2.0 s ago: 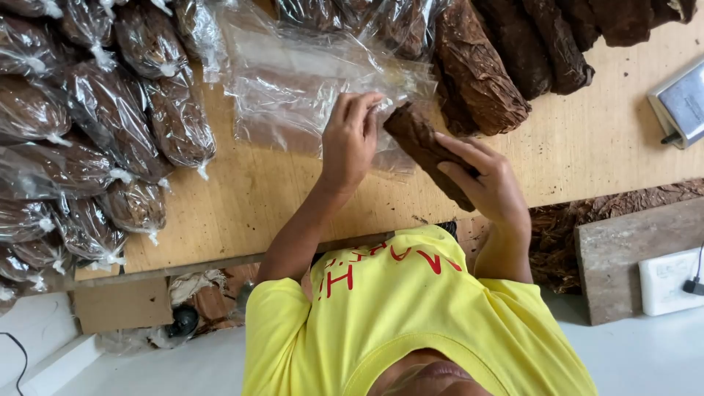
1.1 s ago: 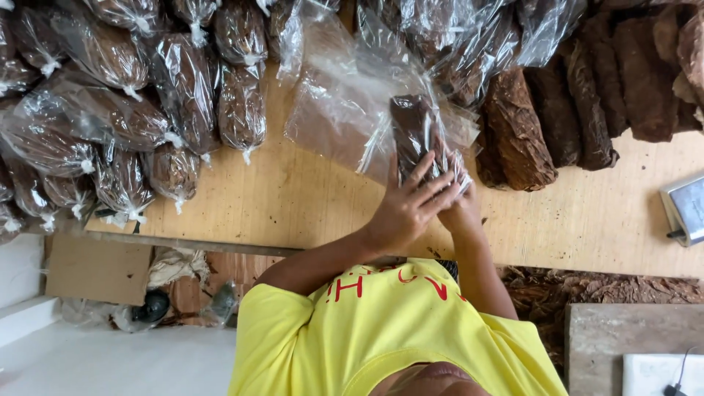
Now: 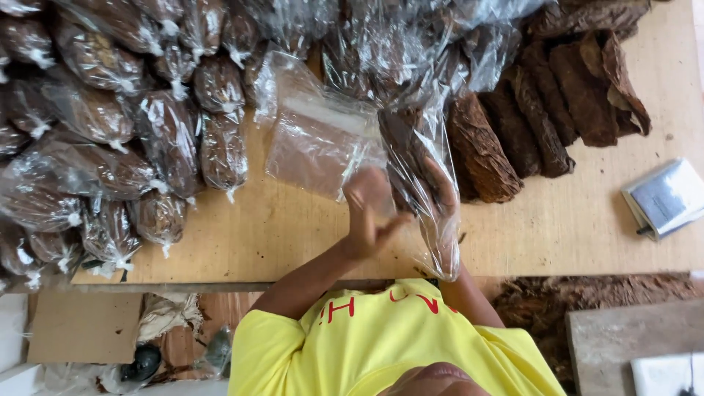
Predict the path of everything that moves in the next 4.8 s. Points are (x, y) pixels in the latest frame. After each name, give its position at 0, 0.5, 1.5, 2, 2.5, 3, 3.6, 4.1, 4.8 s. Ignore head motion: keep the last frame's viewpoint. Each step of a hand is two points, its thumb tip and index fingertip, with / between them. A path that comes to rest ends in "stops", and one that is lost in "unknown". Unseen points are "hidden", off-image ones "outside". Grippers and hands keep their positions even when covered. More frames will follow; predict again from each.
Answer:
dark brown tobacco leaf roll: (409, 163) (376, 178) (366, 167) (362, 166) (283, 146) (332, 154) (326, 187) (298, 183) (331, 180)
clear plastic bag: (420, 176) (399, 183) (380, 173) (378, 170) (316, 152) (348, 158) (329, 191) (318, 190) (334, 181)
left hand: (412, 218)/(377, 178) (390, 163)/(382, 151) (363, 167)/(367, 168) (385, 174)/(379, 168) (299, 135)/(306, 127) (364, 172)/(357, 157) (311, 149)/(293, 128) (261, 152)/(253, 149) (293, 140)/(292, 144)
right hand: (420, 179)/(430, 153) (394, 184)/(398, 163) (396, 225)/(405, 173) (380, 217)/(395, 154) (380, 216)/(405, 155) (367, 223)/(425, 156) (356, 237)/(355, 206) (392, 227)/(419, 160) (404, 221)/(376, 186)

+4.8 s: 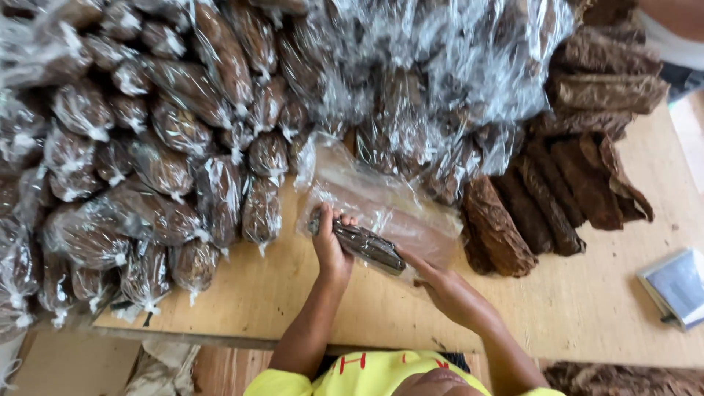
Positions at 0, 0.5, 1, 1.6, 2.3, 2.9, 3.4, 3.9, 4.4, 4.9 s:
dark brown tobacco leaf roll: (357, 241) (380, 218) hidden hidden hidden hidden hidden hidden hidden hidden
clear plastic bag: (361, 242) (385, 214) hidden hidden hidden hidden hidden hidden hidden hidden
left hand: (328, 204)/(326, 207) (344, 213)/(361, 224) (352, 210)/(366, 215) (366, 212)/(378, 216) (403, 231)/(393, 206) (396, 223)/(388, 222) (394, 221)/(385, 221) (448, 268)/(436, 246) (415, 237)/(427, 234) (408, 243)/(425, 224)
right hand: (424, 285)/(398, 250) (431, 198)/(426, 193) unknown

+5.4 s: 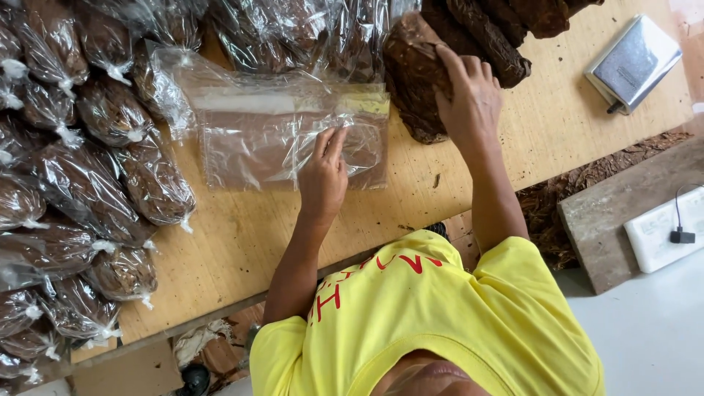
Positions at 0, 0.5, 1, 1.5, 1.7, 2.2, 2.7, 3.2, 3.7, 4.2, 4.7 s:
reddish-brown tobacco leaf roll: (424, 64) (367, 132) (389, 130) (388, 173) (387, 181) (384, 181) (388, 169) (376, 183) (366, 185) (355, 144) (370, 130)
clear plastic bag: (295, 143) (284, 145) (286, 147) (289, 144) (291, 144) (292, 148) (286, 146) (285, 143) (305, 157) (376, 146) (391, 139)
left hand: (333, 157)/(344, 128) (348, 162)/(352, 134) (349, 164)/(357, 128) (338, 165)/(342, 123) (338, 161)/(352, 125) (363, 175)/(388, 154) (363, 185)/(390, 158) (368, 194)/(398, 166) (374, 210)/(413, 189) (405, 226)/(458, 217) (330, 144)/(287, 121)
right hand: (439, 89)/(444, 51) (375, 139)/(373, 93) (368, 148)/(374, 120) (381, 182)/(373, 143) (376, 181)/(360, 147) (382, 185)/(365, 171) (385, 163)/(377, 125) (370, 180)/(352, 159) (335, 166)/(331, 128) (336, 139)/(336, 106) (376, 127)/(365, 113)

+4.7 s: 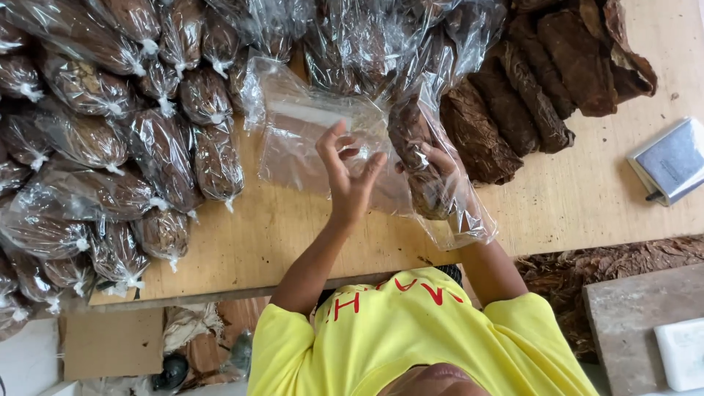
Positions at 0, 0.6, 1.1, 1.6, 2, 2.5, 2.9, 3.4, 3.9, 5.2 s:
reddish-brown tobacco leaf roll: (419, 160) (412, 172) (369, 163) (357, 155) (361, 154) (348, 150) (295, 140) (354, 142) (330, 147) outside
clear plastic bag: (438, 171) (422, 173) (380, 161) (370, 158) (375, 159) (358, 157) (325, 147) (361, 151) (335, 146) outside
left hand: (387, 156)/(356, 129) (338, 152)/(351, 139) (344, 140)/(335, 138) (369, 152)/(359, 145) (379, 157)/(369, 149) (380, 156)/(369, 149) (329, 139)/(325, 127) (401, 168)/(384, 147) (356, 142)/(357, 133) (386, 162)/(387, 155)
right hand: (427, 156)/(419, 143) (402, 157)/(395, 137) (388, 184)/(369, 152) (392, 173)/(390, 157) (392, 162)/(400, 147) (385, 169)/(399, 137) (397, 175)/(421, 117) (369, 188)/(383, 135) (374, 199)/(375, 172) outside

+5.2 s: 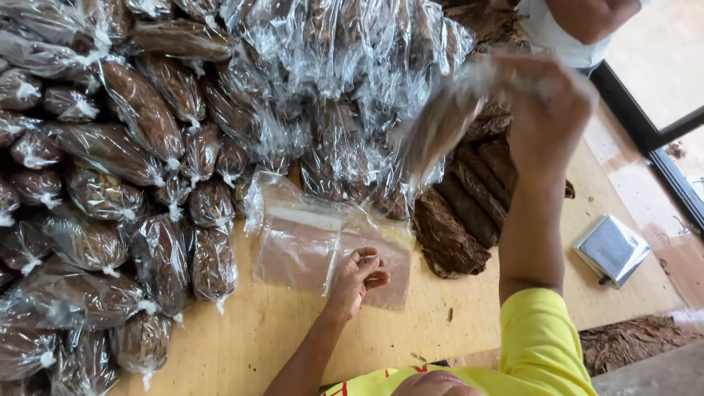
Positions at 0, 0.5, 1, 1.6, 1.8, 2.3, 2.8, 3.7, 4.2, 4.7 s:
left hand: (376, 260)/(376, 254) (369, 257)/(371, 250) (371, 257)/(372, 251) (372, 258)/(372, 251) (371, 258)/(372, 252) (373, 260)/(373, 254) (374, 261)/(377, 254) (391, 274)/(382, 244) stops

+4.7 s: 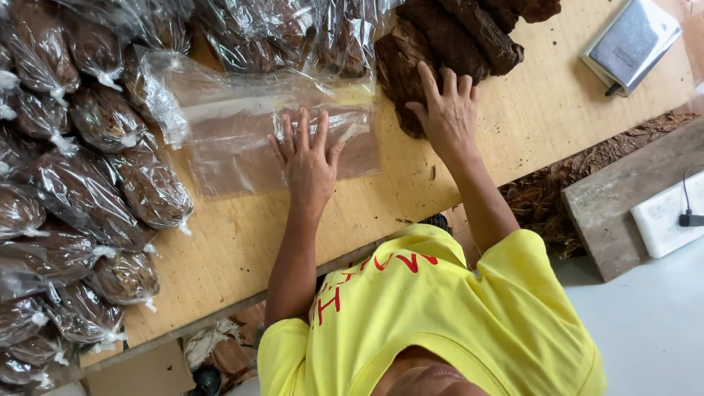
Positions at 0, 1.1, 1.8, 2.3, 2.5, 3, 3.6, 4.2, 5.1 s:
wrinkled brown tobacco leaf roll: (409, 79) (379, 128) (383, 137) (430, 103) (421, 110) (367, 124) (367, 124) (420, 113) (368, 143)
clear plastic bag: (286, 145) (286, 145) (286, 145) (286, 145) (277, 150) (278, 145) (278, 147) (259, 146) (263, 137)
left hand: (343, 141)/(323, 110) (371, 134)/(363, 128) (367, 130)/(340, 108) (348, 140)/(336, 134) (340, 146)/(329, 146) (345, 140)/(338, 142) (324, 142)/(320, 145) (315, 142)/(312, 143) (337, 136)/(337, 128)
right hand: (409, 100)/(424, 62) (403, 140)/(402, 105) (397, 159)/(388, 126) (441, 125)/(434, 104) (436, 131)/(424, 116) (357, 146)/(358, 131) (364, 142)/(374, 143) (417, 132)/(417, 131) (366, 163)/(360, 147)

